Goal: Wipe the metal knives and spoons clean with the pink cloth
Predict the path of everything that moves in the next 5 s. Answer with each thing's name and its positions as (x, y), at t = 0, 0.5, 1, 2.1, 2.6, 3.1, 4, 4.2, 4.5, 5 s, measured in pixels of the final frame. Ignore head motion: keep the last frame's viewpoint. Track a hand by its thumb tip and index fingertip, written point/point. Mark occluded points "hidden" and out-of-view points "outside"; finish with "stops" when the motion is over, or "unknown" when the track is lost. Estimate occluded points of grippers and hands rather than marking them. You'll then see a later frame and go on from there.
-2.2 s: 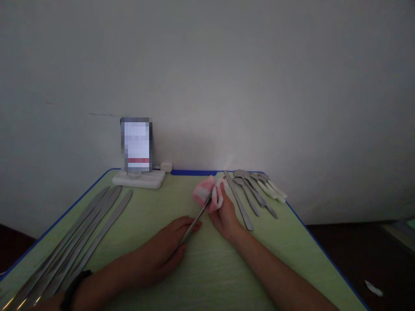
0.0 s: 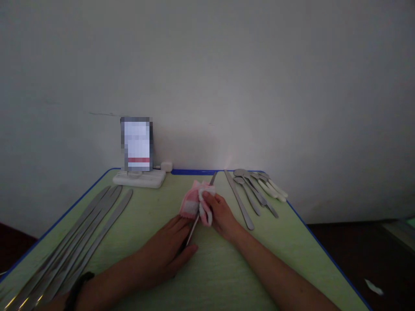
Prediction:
left hand: (196, 246)/(204, 226) (195, 242)/(203, 230) (196, 245)/(202, 235) (194, 250)/(199, 238) (193, 251)/(200, 236) (194, 252)/(198, 240) (192, 250)/(201, 237) (191, 244)/(205, 232) (195, 251)/(203, 231) (186, 245)/(196, 241)
right hand: (203, 191)/(202, 203) (206, 190)/(201, 204) (208, 187)/(201, 199) (214, 182)/(202, 189) (205, 190)/(202, 196) (205, 195)/(204, 198) (211, 187)/(202, 194) (209, 189)/(200, 194) (207, 190)/(203, 196) (205, 191)/(205, 199)

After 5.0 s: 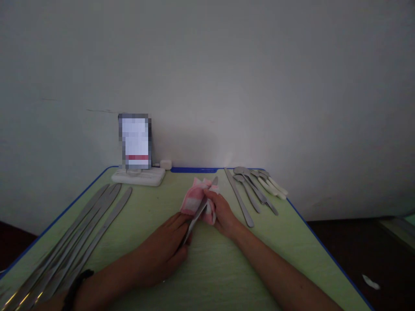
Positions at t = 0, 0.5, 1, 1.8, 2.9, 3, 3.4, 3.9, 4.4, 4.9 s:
left hand: (186, 243)/(196, 239) (190, 237)/(196, 238) (189, 235)/(198, 238) (193, 233)/(198, 236) (194, 240)/(202, 230) (193, 241)/(202, 231) (193, 241)/(201, 232) (193, 238)/(202, 229) (191, 224)/(194, 229) (188, 221)/(192, 226)
right hand: (204, 189)/(204, 196) (198, 196)/(196, 203) (208, 184)/(197, 192) (201, 196)/(200, 196) (204, 190)/(201, 194) (205, 188)/(201, 193) (206, 185)/(202, 192) (207, 185)/(202, 191) (212, 180)/(201, 183) (216, 179)/(199, 182)

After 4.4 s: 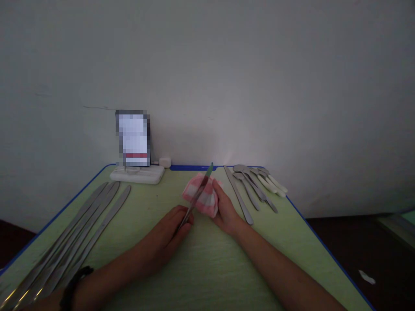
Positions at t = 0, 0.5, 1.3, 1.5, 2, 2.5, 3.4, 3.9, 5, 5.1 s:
left hand: (190, 222)/(193, 227) (187, 219)/(191, 223) (188, 216)/(188, 226) (186, 215)/(188, 225) (185, 211)/(187, 220) (187, 215)/(188, 224) (187, 215)/(189, 223) (189, 222)/(190, 223) (188, 216)/(187, 226) (188, 215)/(187, 225)
right hand: (212, 177)/(201, 180) (216, 177)/(199, 180) (208, 198)/(205, 191) (215, 185)/(211, 182) (213, 183)/(207, 181) (213, 184)/(206, 189) (204, 195)/(202, 190) (201, 198)/(200, 192) (199, 196)/(199, 187) (200, 195)/(200, 186)

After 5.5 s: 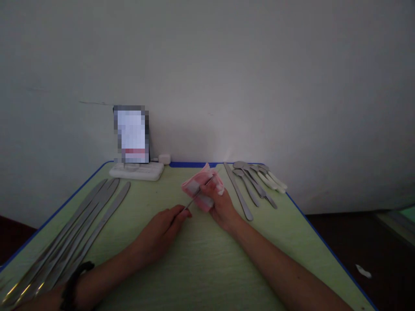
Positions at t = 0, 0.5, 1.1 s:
pink and white cloth: (202, 187) (195, 192) (192, 194)
right hand: (202, 187)/(203, 181) (202, 195)/(199, 186) (198, 198)/(195, 197)

